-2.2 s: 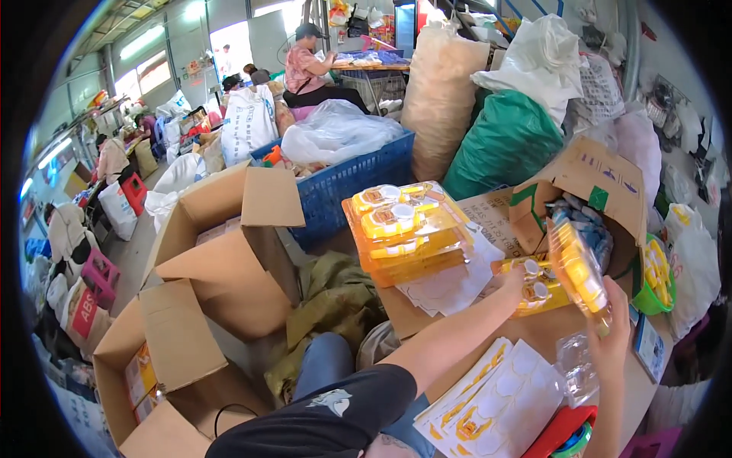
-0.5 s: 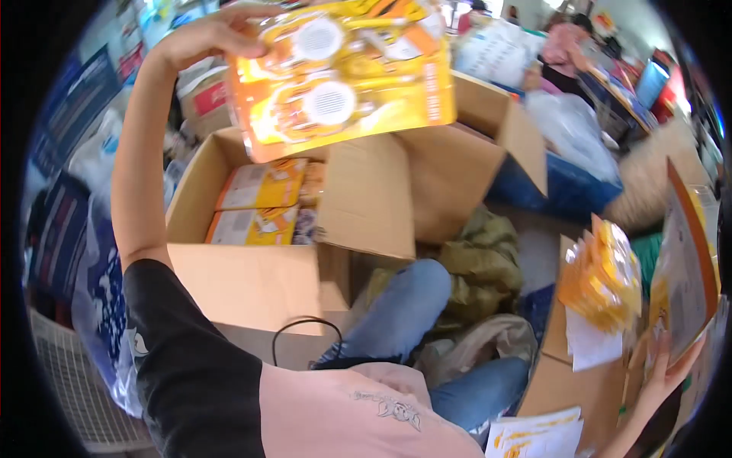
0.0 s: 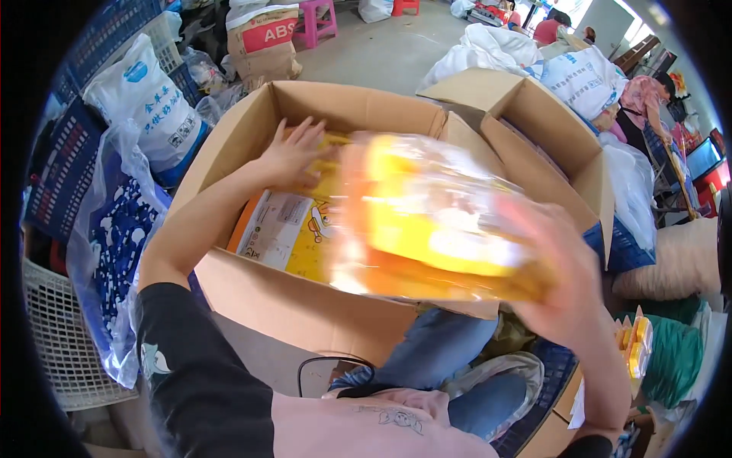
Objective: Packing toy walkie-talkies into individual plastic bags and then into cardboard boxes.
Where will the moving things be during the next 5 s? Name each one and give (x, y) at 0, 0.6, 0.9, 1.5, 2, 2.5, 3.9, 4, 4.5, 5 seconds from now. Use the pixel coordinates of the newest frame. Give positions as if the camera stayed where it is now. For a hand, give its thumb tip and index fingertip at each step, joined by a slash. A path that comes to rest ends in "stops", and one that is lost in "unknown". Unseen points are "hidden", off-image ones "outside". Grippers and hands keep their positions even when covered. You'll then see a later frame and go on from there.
yellow walkie-talkie blister pack: (326, 160) (346, 165) (346, 165) (346, 165) (346, 165) (346, 165) hidden hidden hidden hidden
yellow walkie-talkie blister pack: (440, 223) (306, 243) (318, 228) (319, 229) (319, 229) (319, 229) hidden hidden hidden hidden
yellow walkie-talkie blister pack: (640, 343) (640, 343) (640, 343) (635, 350) (703, 309) outside (377, 167) stops
yellow walkie-talkie blister pack: hidden hidden hidden (616, 362) (682, 348) (556, 113) (350, 224) (339, 230) (351, 239) (351, 239)
left hand: (314, 181)/(333, 144) (277, 229)/(304, 193) (279, 204)/(298, 182) (648, 317)/(614, 315) (693, 277)/(695, 280) unknown
right hand: (506, 275)/(502, 198) (413, 288)/(401, 239) (632, 323)/(646, 312) (633, 381)/(629, 383) (693, 364)/(697, 337) (467, 102)/(480, 83) (328, 319)/(342, 276) (410, 334)/(412, 294) (639, 400)/(634, 421) (616, 387)/(607, 388)

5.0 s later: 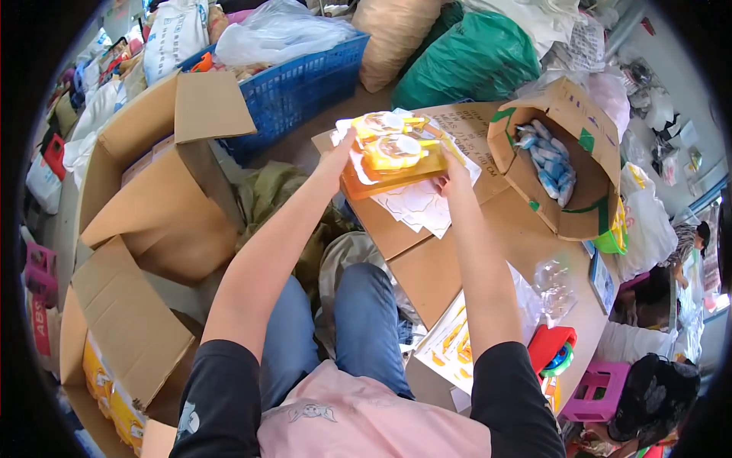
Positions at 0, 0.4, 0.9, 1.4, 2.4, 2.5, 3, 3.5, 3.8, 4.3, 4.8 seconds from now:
yellow walkie-talkie blister pack: (400, 145) (412, 124) (60, 259) (106, 362) (97, 358) (99, 358) (98, 369) (98, 369) (98, 369) (98, 369) hidden
yellow walkie-talkie blister pack: (398, 174) (388, 149) (351, 103) (164, 210) (141, 396) (143, 396) (132, 410) (126, 422) (121, 433) stops
yellow walkie-talkie blister pack: hidden (380, 166) (380, 166) (380, 166) (380, 166) (380, 166) (388, 159) (372, 148) (312, 58) (72, 347) (104, 365)
left hand: (353, 127)/(352, 142) (341, 117)/(338, 123) unknown
right hand: (439, 145)/(437, 154) (449, 136)/(468, 135) (453, 112)/(435, 104) (155, 187)/(154, 184) (247, 231)/(235, 227) (257, 220)/(245, 216) (391, 126)/(401, 108) (372, 159)/(377, 126) (364, 61)/(367, 37) (84, 343)/(87, 337) (117, 356)/(108, 341)

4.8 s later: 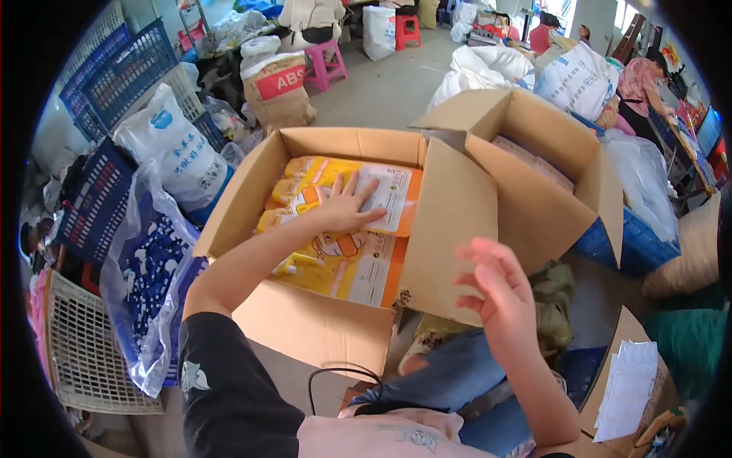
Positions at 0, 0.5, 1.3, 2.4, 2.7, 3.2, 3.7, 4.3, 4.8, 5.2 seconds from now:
yellow walkie-talkie blister pack: (349, 195) (337, 195) (357, 192) (286, 211) stops
cardboard box of yellow packs: (343, 235) (333, 233) (350, 235) (316, 261) (302, 264) (303, 266) (305, 251) (381, 196) (389, 219) (398, 246)
cardboard box of blue packs: (538, 177) (538, 177) (538, 177) (538, 177) (538, 177) (538, 177) (538, 177) (538, 177) (538, 206) (526, 192)
left hand: (381, 212)/(371, 178) (289, 312)/(291, 272) (354, 244)/(354, 192) (220, 277)/(217, 281) (216, 306)/(198, 280) (388, 324)/(383, 330) (416, 275)/(408, 267) (450, 253)/(443, 232) (563, 197)/(573, 170) (533, 175)/(542, 150)
right hand: (484, 270)/(478, 244) (462, 319)/(477, 269) (372, 327)/(379, 290) (424, 334)/(449, 292) (415, 265)/(425, 245) (411, 297)/(406, 264) (324, 299)/(324, 291) (389, 283)/(386, 251) outside unknown

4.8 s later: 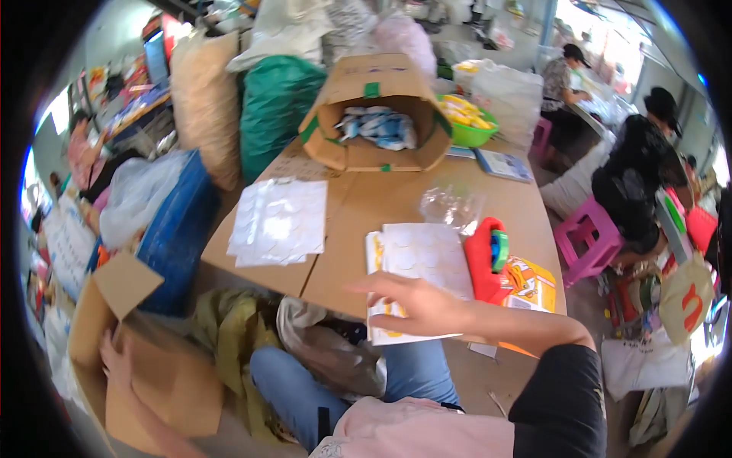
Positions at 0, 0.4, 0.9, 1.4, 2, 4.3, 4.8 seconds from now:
cardboard box of blue packs: (143, 366) (140, 360) (143, 376) (137, 365) (157, 363) (130, 375) (130, 375)
left hand: (125, 354)/(105, 337) (125, 362)/(105, 348) (157, 379)/(140, 379) (176, 377)/(160, 377) (164, 364)/(136, 358) (255, 380)/(226, 375) (255, 390)/(224, 387)
right hand: (374, 324)/(351, 292) (520, 291)/(516, 278) (549, 250)/(544, 240) (444, 283)/(428, 269) (488, 243)/(480, 225) unknown

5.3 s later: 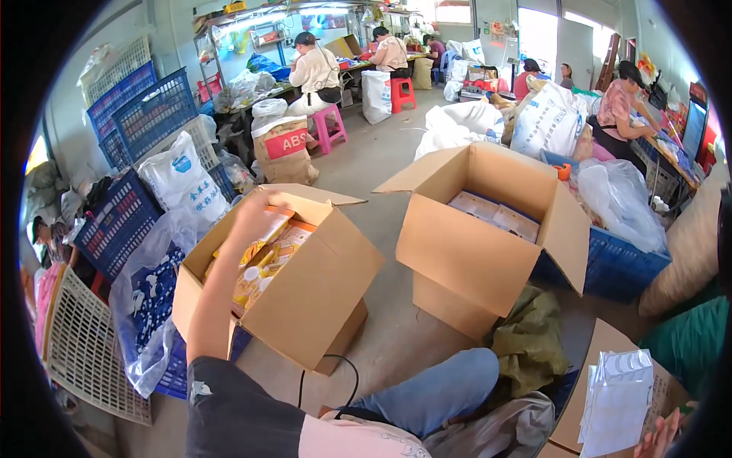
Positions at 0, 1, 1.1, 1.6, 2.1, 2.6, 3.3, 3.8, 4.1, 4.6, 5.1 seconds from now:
left hand: (287, 212)/(279, 197) (266, 243)/(252, 235) (266, 244)/(253, 235) (263, 244)/(248, 236) (265, 244)/(250, 236) (264, 244)/(250, 236) (264, 242)/(250, 235) (263, 245)/(250, 237) (263, 242)/(251, 235) (267, 241)/(256, 232) (270, 232)/(255, 222)
right hand: (670, 425)/(678, 409) (544, 364)/(560, 338) (541, 365)/(557, 339) (515, 404)/(523, 394) (572, 388)/(578, 372) (572, 390)/(575, 374) (570, 390)/(574, 374) (574, 390)/(576, 373) stops

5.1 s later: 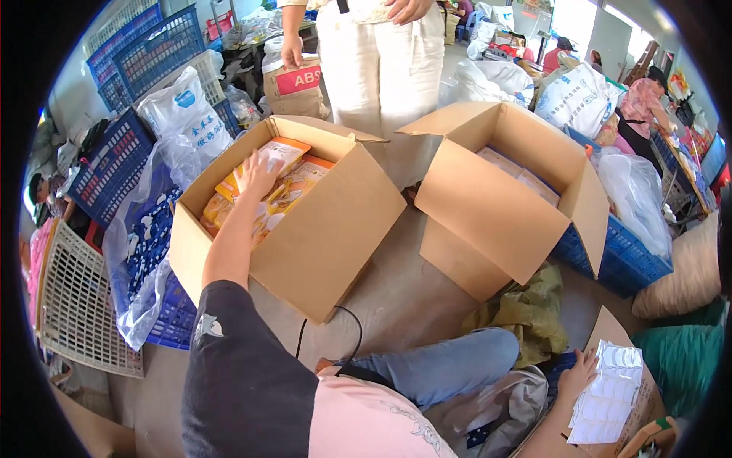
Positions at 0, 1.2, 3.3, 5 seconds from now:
left hand: (281, 164)/(264, 152) (526, 392)/(556, 364) (583, 409)/(594, 397) (534, 395)/(518, 395)

